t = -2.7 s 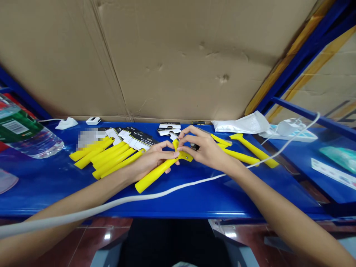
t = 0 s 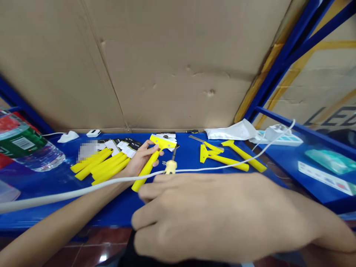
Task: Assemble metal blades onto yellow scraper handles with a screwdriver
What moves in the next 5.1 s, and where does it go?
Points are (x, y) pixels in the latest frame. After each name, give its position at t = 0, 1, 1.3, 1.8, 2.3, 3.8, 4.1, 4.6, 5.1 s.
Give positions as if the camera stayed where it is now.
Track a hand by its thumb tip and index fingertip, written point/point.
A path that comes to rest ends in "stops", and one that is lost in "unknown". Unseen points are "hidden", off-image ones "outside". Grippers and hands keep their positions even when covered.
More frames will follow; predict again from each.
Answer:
yellow and black screwdriver: (171, 166) (177, 132) (176, 134) (182, 137) (190, 140) (191, 142) stops
right hand: (162, 239)/(175, 257) (180, 126)/(182, 131) (178, 127)/(180, 133) (181, 141)/(178, 124) (189, 140)/(191, 131) (190, 145)/(193, 132) (190, 146)/(193, 130) (188, 145)/(193, 134) (188, 145)/(194, 135)

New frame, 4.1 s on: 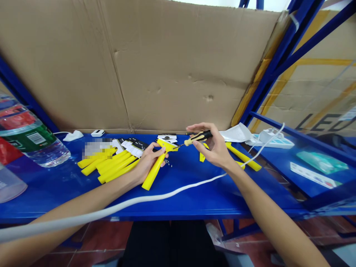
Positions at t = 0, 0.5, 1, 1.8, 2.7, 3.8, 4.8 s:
yellow and black screwdriver: (194, 139) (193, 139) (194, 140) (193, 143) (195, 142) (193, 141) (202, 133)
right hand: (192, 142)/(196, 128) (191, 141)/(195, 132) (191, 141)/(196, 133) (191, 142)/(194, 138) (192, 142)/(196, 134) (192, 143)/(193, 135) (199, 133)/(211, 129)

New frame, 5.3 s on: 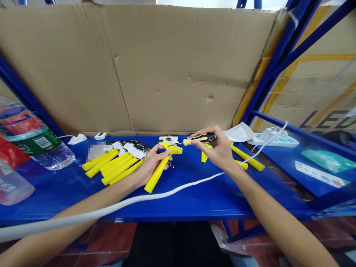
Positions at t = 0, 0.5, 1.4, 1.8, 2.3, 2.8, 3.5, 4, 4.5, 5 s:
right hand: (192, 142)/(199, 135) (190, 146)/(199, 137) (190, 146)/(191, 140) (190, 146)/(191, 139) (191, 144)/(194, 139) (190, 145)/(195, 138) (191, 147)/(193, 135) (191, 147)/(191, 135) (190, 147)/(192, 139) (190, 148)/(189, 142)

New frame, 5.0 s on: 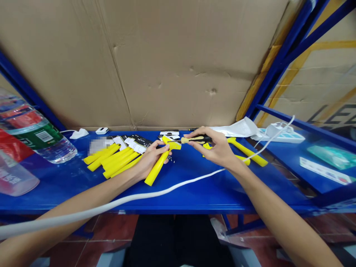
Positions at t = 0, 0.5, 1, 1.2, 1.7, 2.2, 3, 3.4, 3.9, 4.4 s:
right hand: (190, 143)/(190, 137) (192, 141)/(194, 133) (191, 140)/(194, 136) (192, 136)/(196, 136) (191, 140)/(196, 136) (189, 141)/(193, 137) (190, 140)/(194, 139) (190, 143)/(193, 140) (189, 142)/(193, 142) (188, 145)/(193, 145)

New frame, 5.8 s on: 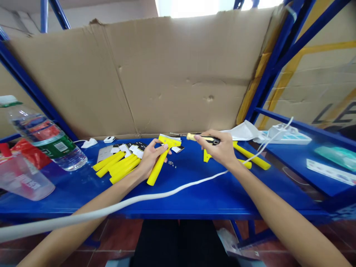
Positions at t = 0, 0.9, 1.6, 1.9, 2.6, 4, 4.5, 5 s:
yellow scraper handle: (161, 159) (157, 152) (175, 137) (178, 142) (208, 116) (197, 100) (192, 129) (194, 144)
yellow and black screwdriver: (197, 138) (194, 114) (181, 99) (187, 100) (212, 84) (218, 67) (198, 96) (191, 110)
black and white card sleeve: hidden hidden hidden hidden hidden (177, 125) (187, 123) (191, 125)
left hand: (169, 145)/(163, 144) (163, 136)/(161, 138) (172, 127)/(176, 137) (180, 136)/(181, 140) (173, 136)/(169, 133) (167, 135)/(171, 135) (184, 130)/(176, 131) (188, 127)/(183, 126)
right hand: (194, 137)/(198, 142) (183, 127)/(187, 126) (184, 117)/(183, 116) (182, 118)/(184, 117) (209, 101)/(221, 95) (205, 85)/(216, 83) (195, 112)/(202, 106) (200, 121)/(199, 120)

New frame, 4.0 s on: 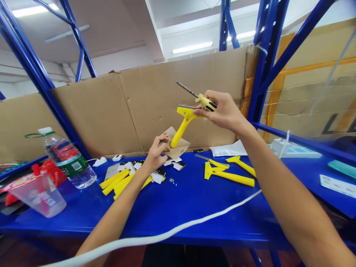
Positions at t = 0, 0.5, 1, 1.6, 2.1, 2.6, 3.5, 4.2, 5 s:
yellow scraper handle: (182, 126) (181, 150) (185, 162) (173, 173) (182, 172) (183, 157) (142, 197) (145, 195) (145, 195)
yellow and black screwdriver: (201, 99) (188, 120) (184, 131) (183, 136) (184, 132) (187, 125) (205, 153) (205, 145) (204, 145)
black and white card sleeve: (175, 144) (181, 143) (185, 145) (176, 147) (185, 147) (190, 146) (157, 178) (157, 175) (157, 175)
yellow scraper handle: (228, 176) (228, 176) (228, 176) (228, 176) (228, 176) (228, 176) (228, 176) (211, 162) (202, 158)
left hand: (166, 153)/(169, 153) (180, 149)/(172, 150) (182, 147)/(179, 145) (178, 156)/(180, 149) (185, 154)/(189, 164) (192, 159)/(185, 146) (152, 178)/(145, 186) (178, 197)/(177, 187) (198, 190)/(190, 175)
right hand: (192, 112)/(202, 109) (186, 134)/(193, 128) (192, 141)/(191, 140) (186, 148)/(175, 142) (186, 142)/(192, 141) (185, 138)/(201, 141) (205, 161)/(210, 160) (203, 156)/(205, 153) (194, 150)/(200, 150)

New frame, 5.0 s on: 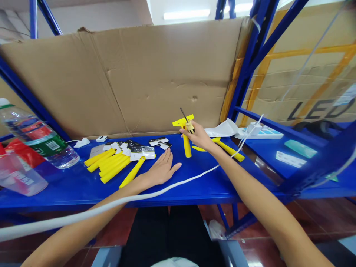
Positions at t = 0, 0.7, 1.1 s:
yellow and black screwdriver: (189, 125) (182, 129) (177, 130)
yellow scraper handle: (186, 136) (177, 141) (168, 139)
left hand: (181, 165)/(175, 153) (187, 165)/(184, 148) (180, 149)/(177, 141)
right hand: (179, 130)/(185, 130) (174, 139)/(183, 130) (172, 135)/(176, 130)

